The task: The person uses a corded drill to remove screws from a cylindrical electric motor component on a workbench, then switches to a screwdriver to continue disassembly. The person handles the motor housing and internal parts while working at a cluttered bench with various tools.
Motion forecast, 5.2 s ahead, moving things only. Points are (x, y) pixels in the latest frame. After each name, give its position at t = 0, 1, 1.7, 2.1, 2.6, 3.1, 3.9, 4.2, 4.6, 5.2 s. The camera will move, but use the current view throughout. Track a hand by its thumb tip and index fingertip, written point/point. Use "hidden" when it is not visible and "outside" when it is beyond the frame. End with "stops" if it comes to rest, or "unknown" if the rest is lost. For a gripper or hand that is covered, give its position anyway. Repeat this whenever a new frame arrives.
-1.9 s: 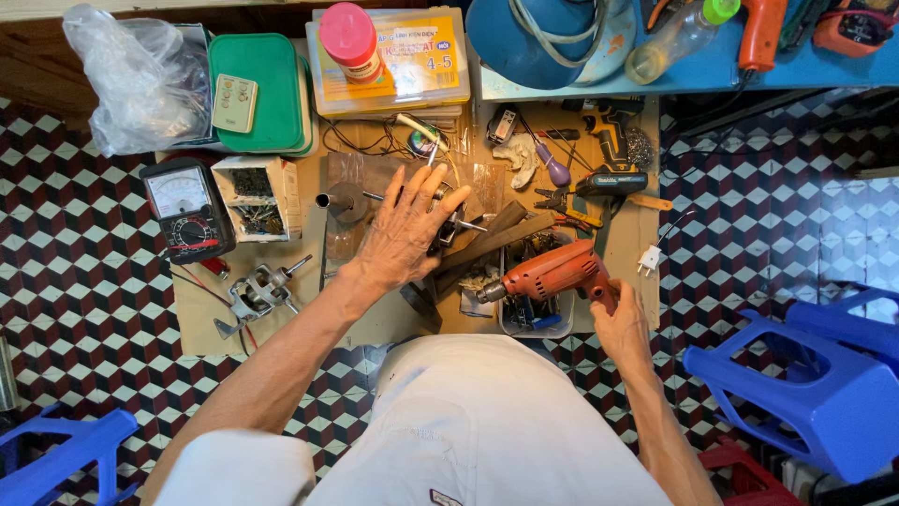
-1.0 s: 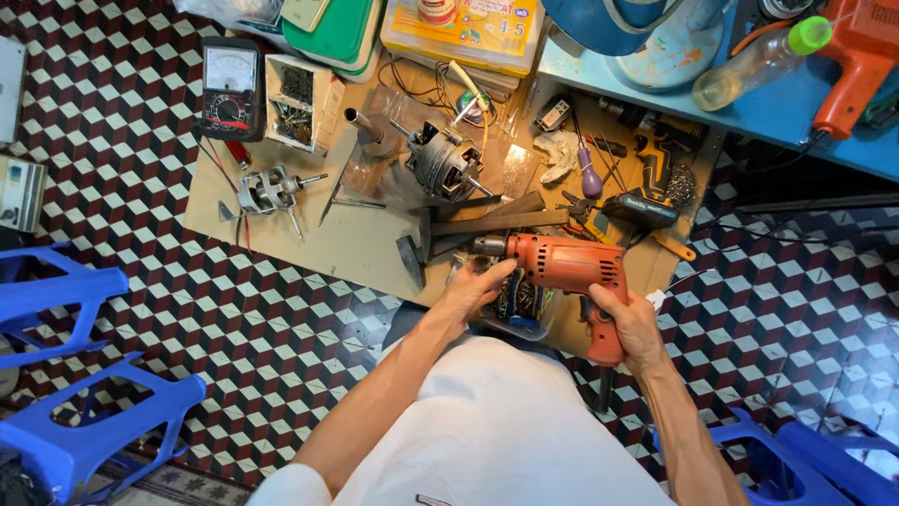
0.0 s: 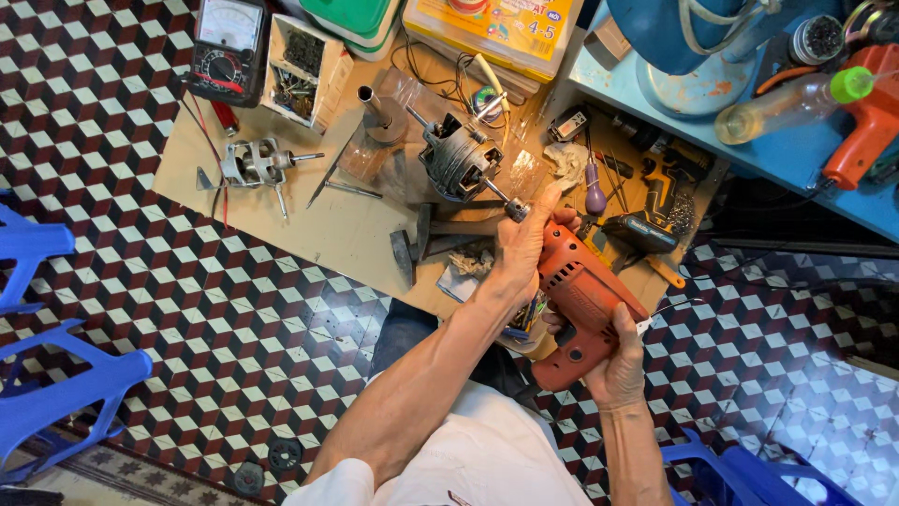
orange corded drill: (584, 291) (571, 280) (571, 272) stops
left hand: (551, 191)/(562, 207) (540, 187)/(558, 209) (538, 184)/(555, 207) (538, 186)/(556, 209) (538, 183)/(554, 206) (536, 179)/(552, 200) (543, 183)/(550, 209) (540, 186)/(542, 206) (529, 185)/(549, 200) (533, 182)/(557, 206)
right hand: (621, 307)/(579, 285) (610, 298)/(567, 281) (629, 293)/(579, 273) (624, 288)/(589, 275) (625, 287)/(596, 273) (623, 288)/(584, 277) (620, 286)/(586, 271) (619, 290)/(587, 272) (621, 286)/(578, 274) (620, 287)/(585, 270)

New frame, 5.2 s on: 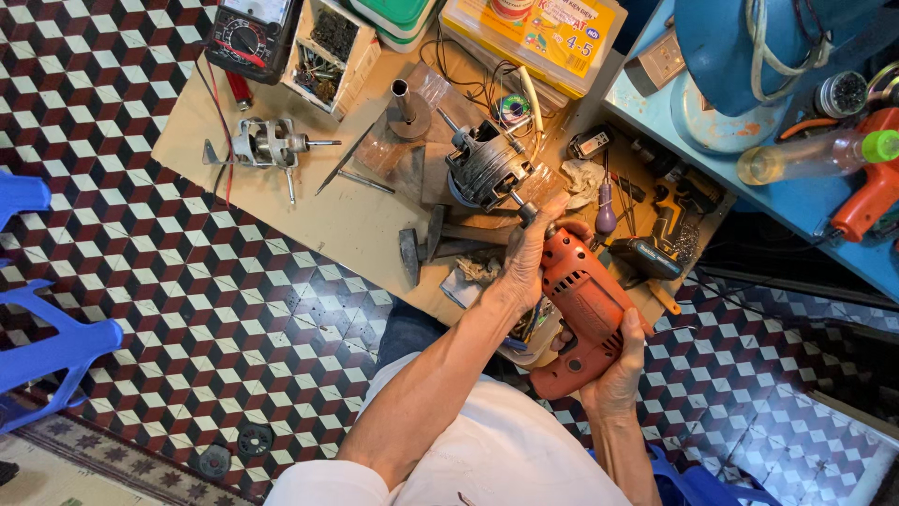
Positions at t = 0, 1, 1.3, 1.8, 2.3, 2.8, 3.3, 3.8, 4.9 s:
left hand: (561, 201)/(580, 228) (512, 151)/(495, 161) (512, 152)/(500, 161) (512, 152)/(498, 154) (513, 153)/(495, 166) (514, 154)/(495, 163) (512, 153)/(493, 169) (516, 150)/(500, 163) (518, 151)/(506, 149)
right hand: (635, 316)/(597, 293) (634, 322)/(594, 297) (631, 317)/(596, 293) (639, 310)/(593, 284) (639, 303)/(597, 282) (640, 299)/(597, 281) stops

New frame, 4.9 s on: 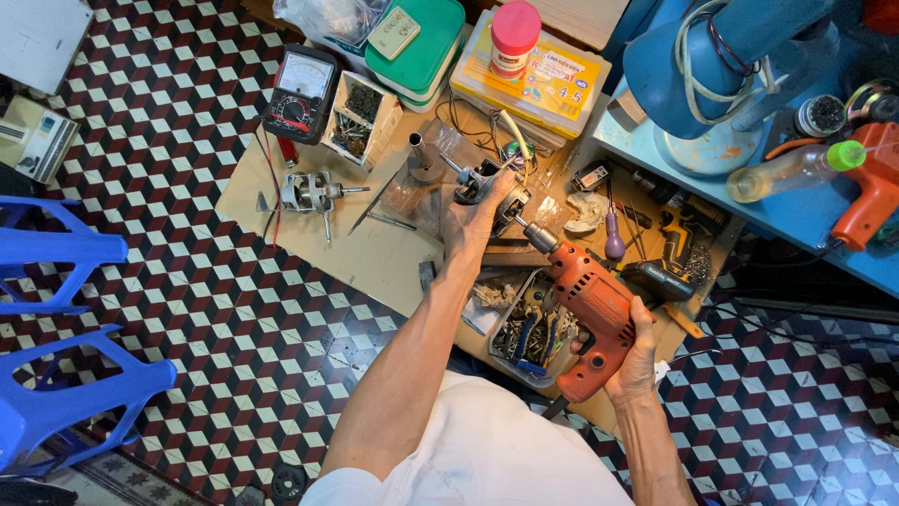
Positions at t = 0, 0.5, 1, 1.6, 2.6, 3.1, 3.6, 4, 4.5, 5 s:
left hand: (509, 182)/(503, 185) (510, 180)/(500, 196) (510, 181)/(502, 191) (509, 175)/(499, 179) (512, 178)/(471, 185) (510, 179)/(468, 191) (516, 175)/(512, 183) (517, 179)/(499, 185) (517, 176)/(480, 183) (515, 176)/(477, 185)

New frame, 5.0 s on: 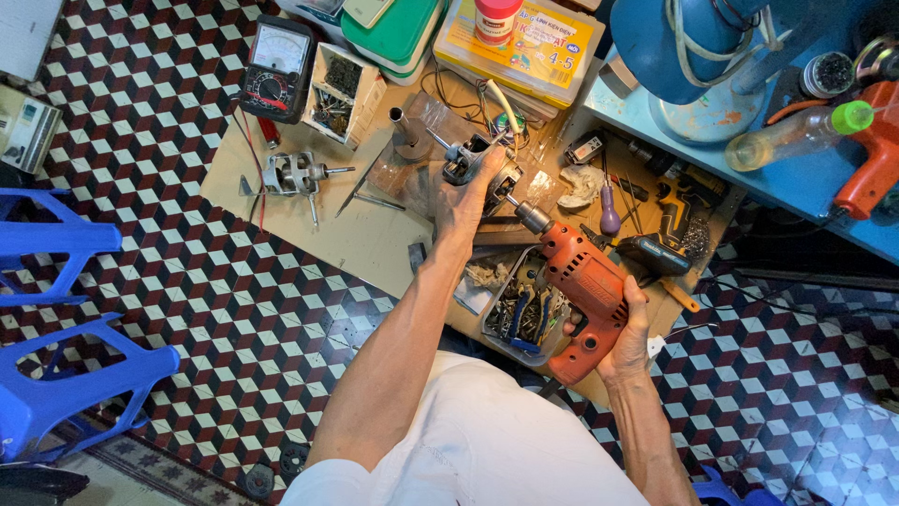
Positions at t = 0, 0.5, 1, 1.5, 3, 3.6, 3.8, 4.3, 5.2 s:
left hand: (500, 158)/(463, 168) (496, 156)/(483, 164) (497, 158)/(478, 165) (494, 162)/(484, 175) (495, 157)/(487, 160) (493, 159)/(490, 169) (494, 158)/(488, 167) (502, 154)/(458, 148) (500, 165)/(487, 169)

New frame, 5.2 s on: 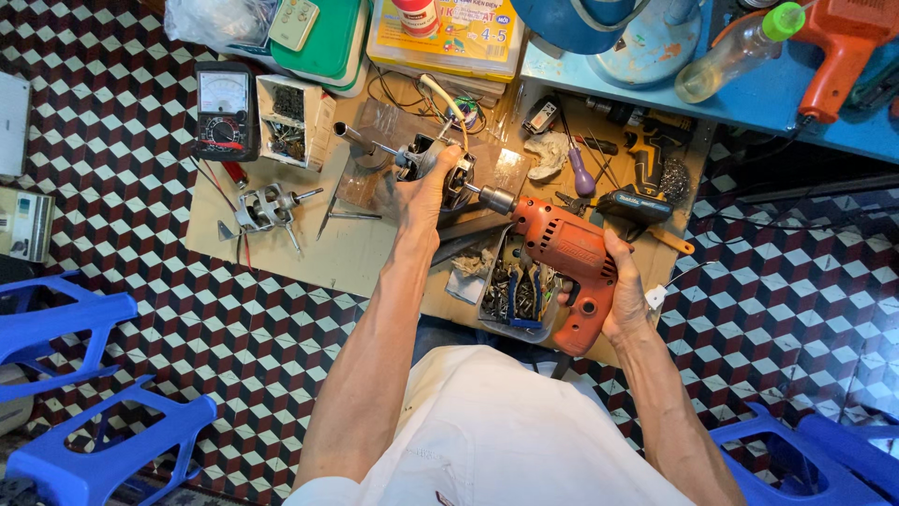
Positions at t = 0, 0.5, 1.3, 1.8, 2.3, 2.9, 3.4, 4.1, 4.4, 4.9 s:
left hand: (456, 154)/(449, 161) (457, 156)/(442, 154) (454, 214)/(488, 137) (434, 228)/(441, 116) (441, 217)/(481, 151) (440, 217)/(473, 153) stops

